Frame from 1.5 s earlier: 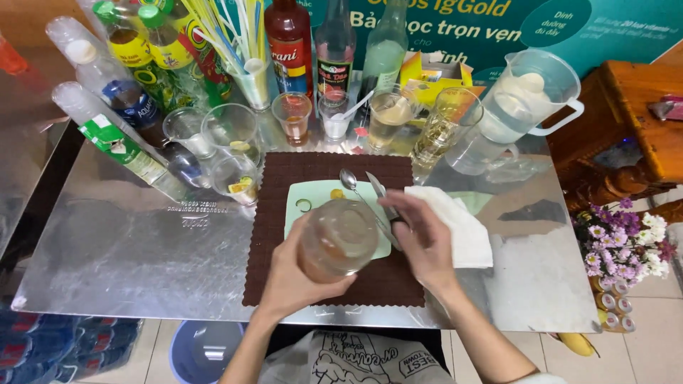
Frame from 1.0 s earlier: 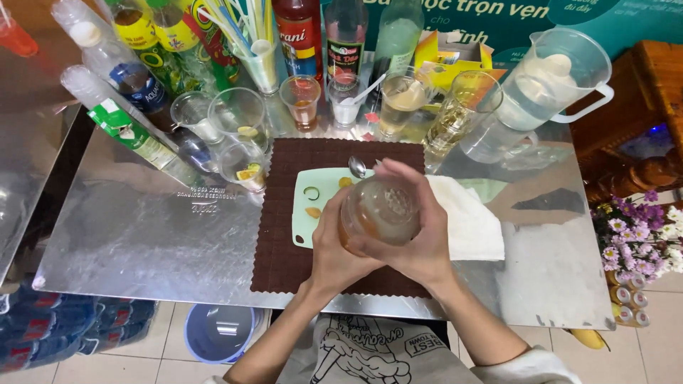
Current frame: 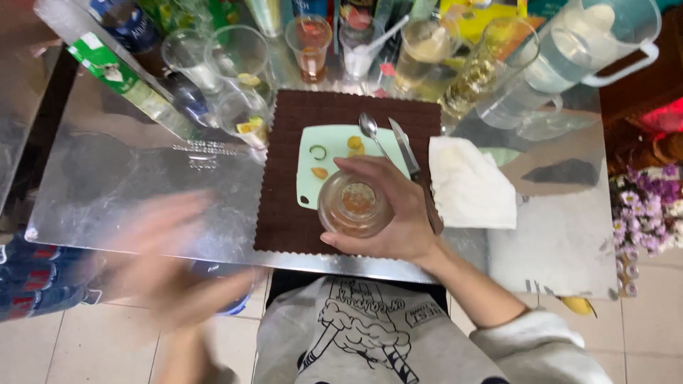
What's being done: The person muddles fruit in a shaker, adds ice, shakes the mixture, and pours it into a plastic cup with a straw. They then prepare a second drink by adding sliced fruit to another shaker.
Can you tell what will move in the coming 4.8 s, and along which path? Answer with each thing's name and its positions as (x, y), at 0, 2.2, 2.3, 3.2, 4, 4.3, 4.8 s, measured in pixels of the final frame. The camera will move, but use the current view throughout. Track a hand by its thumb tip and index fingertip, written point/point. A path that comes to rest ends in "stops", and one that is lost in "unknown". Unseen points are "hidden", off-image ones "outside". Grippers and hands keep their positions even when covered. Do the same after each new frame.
clear measuring shaker body: (353, 210) (375, 194) (372, 194) (368, 197) (319, 195) (313, 202) (319, 212)
clear domed shaker lid: (356, 201) (384, 191) (381, 189) (389, 175) (420, 155) (423, 164) (398, 174)
left hand: (316, 267)/(257, 189) (189, 251)/(176, 270) (366, 257)/(309, 180) (383, 229)/(357, 162) (344, 220)/(304, 163) (340, 228)/(298, 169) (340, 237)/(302, 176)
right hand: (325, 238)/(339, 159) (345, 222)/(374, 154) (344, 215)/(373, 149) (373, 227)/(357, 162) (475, 157)/(425, 126) (437, 196)/(429, 121) (375, 209)/(412, 142)

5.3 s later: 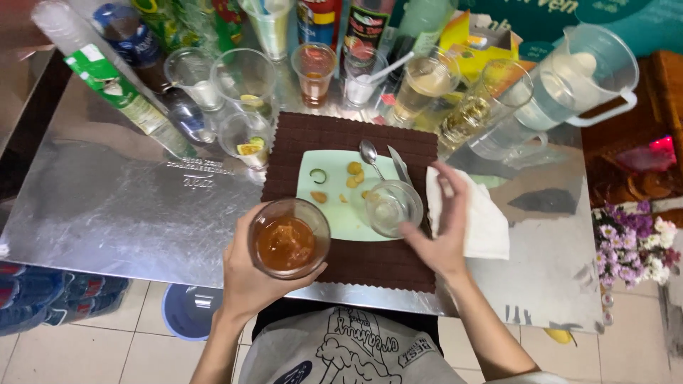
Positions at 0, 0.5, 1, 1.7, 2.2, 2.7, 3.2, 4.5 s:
clear measuring shaker body: (289, 240) (248, 237) (389, 231) (407, 188) (395, 159) (485, 159) (554, 147) (598, 108)
clear plastic serving cup: hidden hidden hidden outside (228, 194) (413, 208) (456, 199) (447, 194)
left hand: (320, 265)/(269, 203) (287, 282)/(250, 182) (58, 35)/outside outside (258, 227)/(210, 171) (416, 250)/(399, 198) (451, 239)/(443, 189) (446, 229)/(438, 172)
right hand: (392, 228)/(435, 166) (268, 275)/(275, 196) (403, 227)/(389, 227) (396, 230)/(449, 160) (369, 196)/(420, 119) (462, 145)/(526, 106) (515, 134)/(590, 109) (574, 103)/outside

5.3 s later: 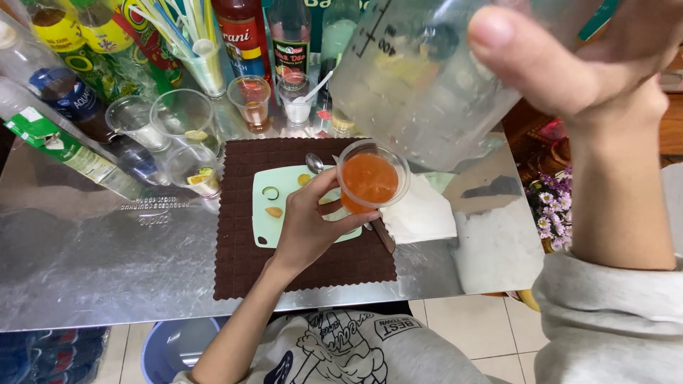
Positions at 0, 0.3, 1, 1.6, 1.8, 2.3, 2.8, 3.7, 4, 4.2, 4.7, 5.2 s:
clear measuring shaker body: (416, 92) (410, 92) (434, 116) (458, 141) (454, 141) (445, 151) stops
clear plastic serving cup: (370, 178) (359, 183) (362, 185) (336, 207) (330, 210) (305, 222) (236, 214) (190, 200) (187, 207) (198, 237) (207, 315) (147, 263)
white bendy straw: hidden hidden hidden hidden hidden hidden hidden outside (303, 81) (251, 178) (282, 288) (196, 226)
left hand: (375, 214)/(360, 171) (374, 217)/(353, 168) (372, 224)/(353, 175) (342, 237)/(325, 194) (337, 242)/(320, 200) (313, 247)/(292, 204) (248, 239)/(218, 201) (206, 231)/(168, 196) (207, 238)/(168, 200) (221, 273)/(182, 231) (239, 353)/(195, 319) (176, 288)/(116, 266)

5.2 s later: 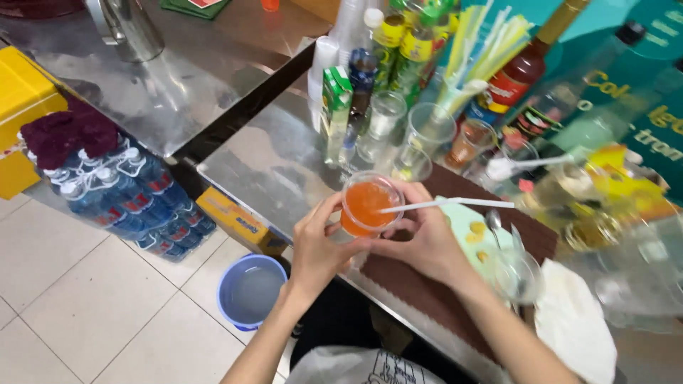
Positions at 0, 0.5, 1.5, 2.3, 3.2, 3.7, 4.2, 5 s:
clear plastic serving cup: (370, 205) (321, 101) (284, 14) (296, 15) (295, 21) stops
white bendy straw: (446, 202) (379, 84) outside outside outside outside hidden hidden
left hand: (375, 237)/(354, 193) (284, 103)/(289, 110) (271, 18)/(271, 28) (288, 23)/(283, 21) unknown
right hand: (362, 249)/(378, 178) (302, 120)/(327, 84) (294, 154)/(307, 140) (307, 146)/(320, 133) (365, 147)/(391, 169) unknown

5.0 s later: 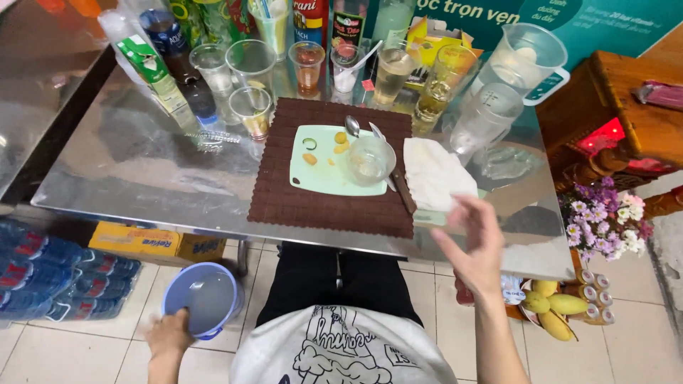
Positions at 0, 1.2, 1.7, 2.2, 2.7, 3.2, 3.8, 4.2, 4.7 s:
clear measuring shaker body: (486, 119) (486, 119) (486, 119) (486, 119) (486, 119) (486, 119) (486, 119) (486, 119) (482, 145)
clear domed shaker lid: (371, 160) (261, 161) stops
squeezed kumquat half: (356, 162) (356, 162) (356, 162) (356, 162) (367, 158) (453, 162) (477, 182) (486, 198) (532, 124)
left hand: (211, 309)/(193, 312) (286, 179)/(238, 147) (262, 175)/(215, 144) (361, 168)/(344, 151) (371, 161)/(361, 154) (454, 170)/(449, 159) (479, 179)/(477, 173) (491, 144)/(464, 102) (490, 172)/(479, 114)
right hand: (433, 231)/(454, 200) (372, 143)/(373, 134) (379, 149)/(377, 143) (379, 163)/(377, 156) (393, 167)/(389, 159) (446, 184)/(442, 174) (478, 196)/(476, 197) (490, 203)/(484, 192) (531, 134)/(542, 114)

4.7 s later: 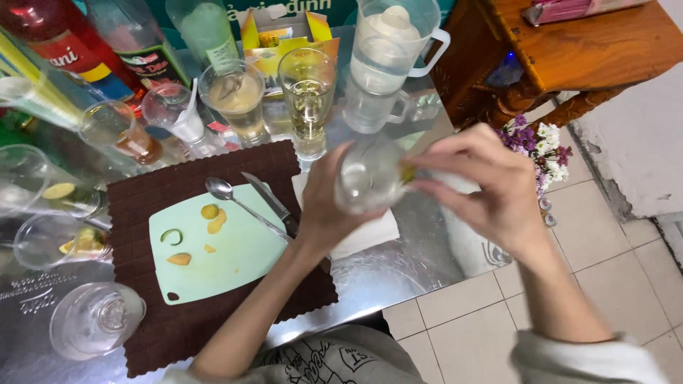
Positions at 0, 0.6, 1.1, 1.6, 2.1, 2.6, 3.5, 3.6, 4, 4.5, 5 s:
clear measuring shaker body: (369, 176) (219, 299) (208, 304) (165, 347) (124, 371) (142, 357) (100, 282) (70, 259) (115, 181) (113, 174) outside
squeezed kumquat half: (407, 172) (288, 237) (179, 296) (159, 336) (117, 345) (134, 342) (117, 295) (100, 280) hidden hidden hidden
white plastic spoon: (192, 107) (192, 107) (192, 107) (192, 107) (190, 106) (158, 102) (165, 125) (167, 126) (162, 104) (134, 107) (122, 138)
left hand: (387, 207)/(351, 143) (250, 310)/(188, 269) (230, 334)/(168, 279) (193, 377)/(124, 313) outside/(71, 336) (176, 383)/(89, 325) (144, 318)/(54, 261) (122, 292)/(35, 242) (152, 212)/(79, 170) (145, 210)/(75, 162) outside
right hand: (409, 187)/(412, 162) (173, 281)/(194, 292) (183, 288)/(142, 290) (225, 204)/(223, 187) (201, 92)/(214, 79) (161, 86)/(163, 84) (183, 113)/(187, 110) (190, 116)/(194, 112) (202, 99)/(206, 91) (192, 101)/(190, 92) (125, 130)/(118, 108)

